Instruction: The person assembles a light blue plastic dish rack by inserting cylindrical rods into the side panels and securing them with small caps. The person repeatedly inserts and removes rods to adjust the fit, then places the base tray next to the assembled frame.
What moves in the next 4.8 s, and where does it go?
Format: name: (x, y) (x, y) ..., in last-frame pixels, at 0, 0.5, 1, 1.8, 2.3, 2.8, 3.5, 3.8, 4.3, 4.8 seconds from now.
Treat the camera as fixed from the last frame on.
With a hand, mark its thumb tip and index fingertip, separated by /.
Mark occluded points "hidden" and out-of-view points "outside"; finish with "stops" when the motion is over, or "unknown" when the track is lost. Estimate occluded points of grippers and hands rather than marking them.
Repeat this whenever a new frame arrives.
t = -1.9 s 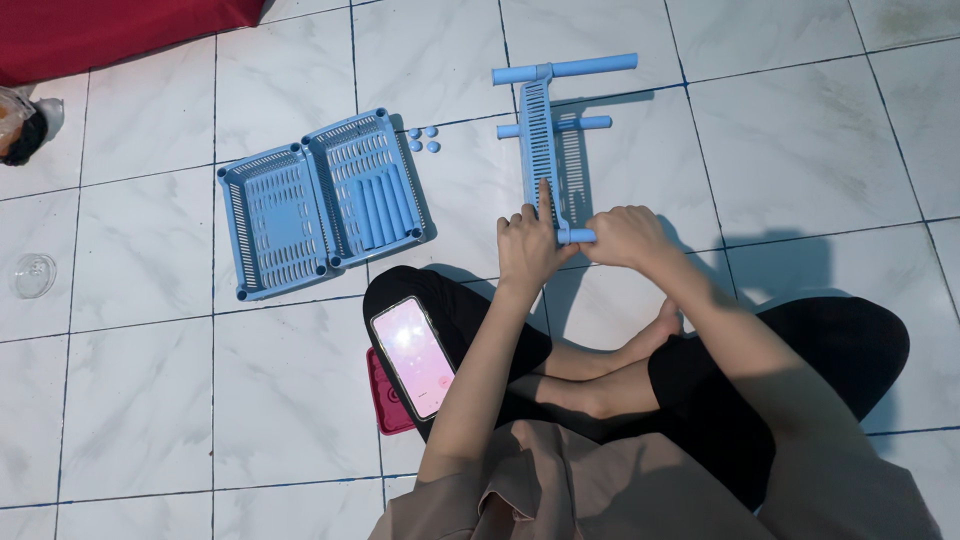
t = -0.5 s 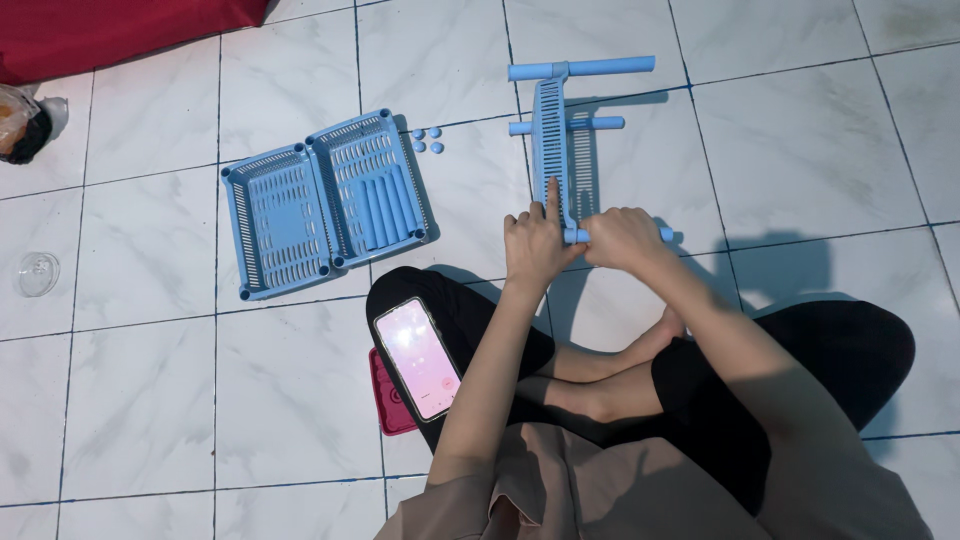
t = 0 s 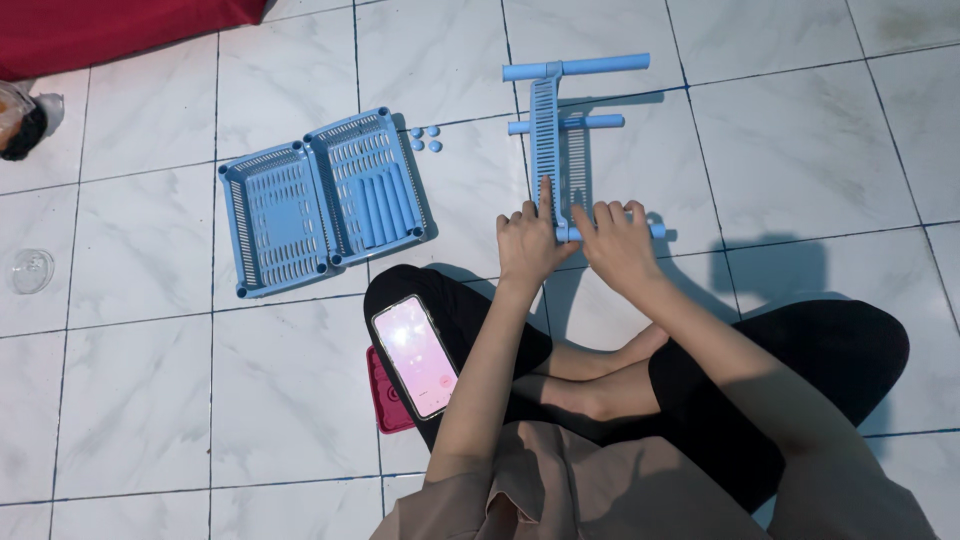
light blue slotted rack tray with legs: (545, 150) (545, 151) (560, 152) (554, 150) (561, 151) (570, 150) (572, 146) (553, 152) (562, 151) (552, 152)
light blue plastic rod: (618, 233) (619, 234) (621, 245) (626, 239) (622, 244) (630, 245) (637, 242) (695, 263) (683, 280) (662, 270)
left hand: (578, 249)/(539, 178) (580, 250)/(541, 179) (584, 254)/(552, 179) (580, 248)/(548, 177) (588, 253)/(554, 179) (592, 255)/(560, 178) (590, 253)/(563, 177) (563, 249)/(542, 176) stops
right hand: (588, 240)/(582, 213) (590, 241)/(596, 236) (604, 263)/(607, 262) (589, 239)/(595, 233) (603, 265)/(607, 260) (607, 257)/(607, 256) (612, 248)/(617, 243) (679, 285)/(690, 279) (657, 293)/(666, 286) (634, 282)/(646, 274)

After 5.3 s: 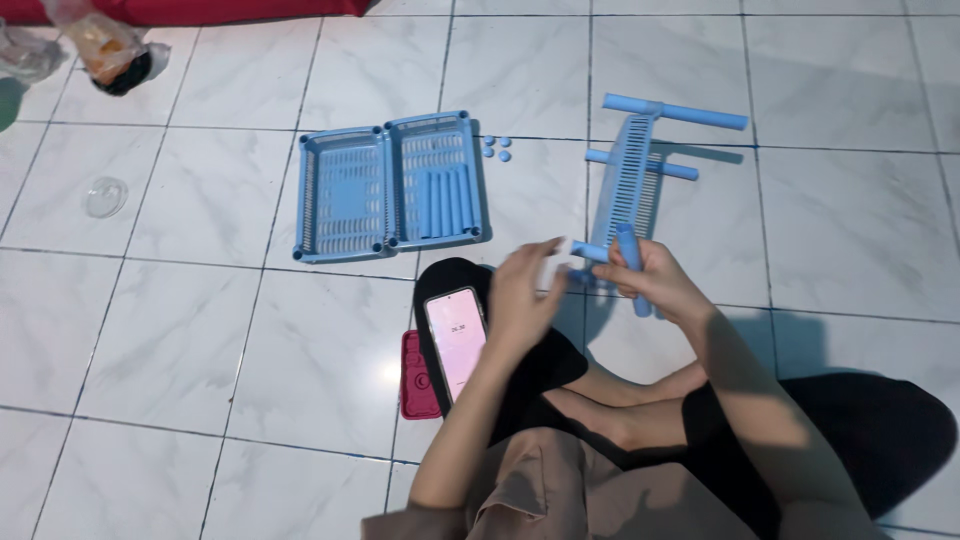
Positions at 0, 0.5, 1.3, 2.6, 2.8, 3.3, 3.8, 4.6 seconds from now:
light blue slotted rack tray with legs: (624, 186) (624, 186) (624, 186) (624, 186) (624, 186) (628, 171) (622, 176) (644, 188)
light blue plastic rod: (633, 270) (470, 209) (421, 212) (404, 206) stops
light blue plastic rod: (703, 116) (703, 116) (703, 116) (703, 116) (703, 116) (703, 116) (711, 103) (742, 189)
left hand: (562, 270)/(555, 241) (350, 351)/(341, 339) (360, 348)/(347, 327) (348, 308)/(342, 292) (468, 264)/(464, 239) (660, 196)/(628, 149) (630, 204)/(603, 159) (638, 252)/(611, 212)
right hand: (598, 270)/(623, 267) (460, 210)/(462, 193) (423, 210)/(439, 180) (665, 242)/(664, 232) (672, 266)/(672, 254) (639, 294)/(640, 281) (645, 288)/(640, 281) (642, 290)/(642, 269)

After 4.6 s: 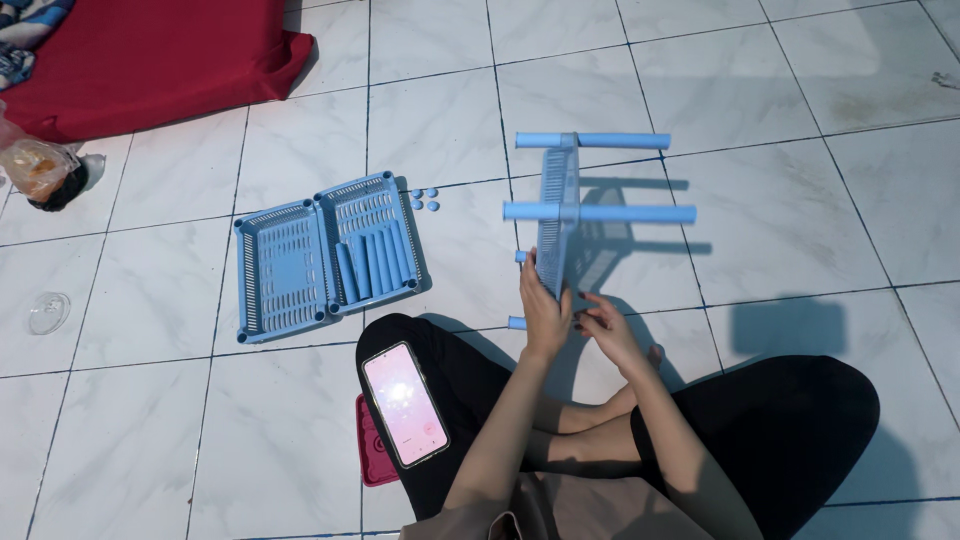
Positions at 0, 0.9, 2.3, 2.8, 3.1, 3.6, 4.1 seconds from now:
light blue slotted rack tray with legs: (557, 225) (558, 238) (555, 213) (571, 213) (570, 208) (568, 210) (550, 219)
light blue plastic rod: (638, 214) (639, 283) (641, 258) (668, 274) (661, 275) (629, 270) (509, 297)
left hand: (563, 285)/(529, 253) (577, 323)/(521, 305) (577, 267)/(562, 204) (591, 274)/(581, 205) (597, 271)/(573, 212) (583, 276)/(568, 233) (493, 321)/(491, 290)
right hand: (582, 317)/(581, 296) (571, 322)/(565, 320) (616, 263)/(638, 260) (646, 271)/(665, 281) (637, 276)/(653, 282) (603, 278)/(618, 271) (504, 313)/(498, 294)

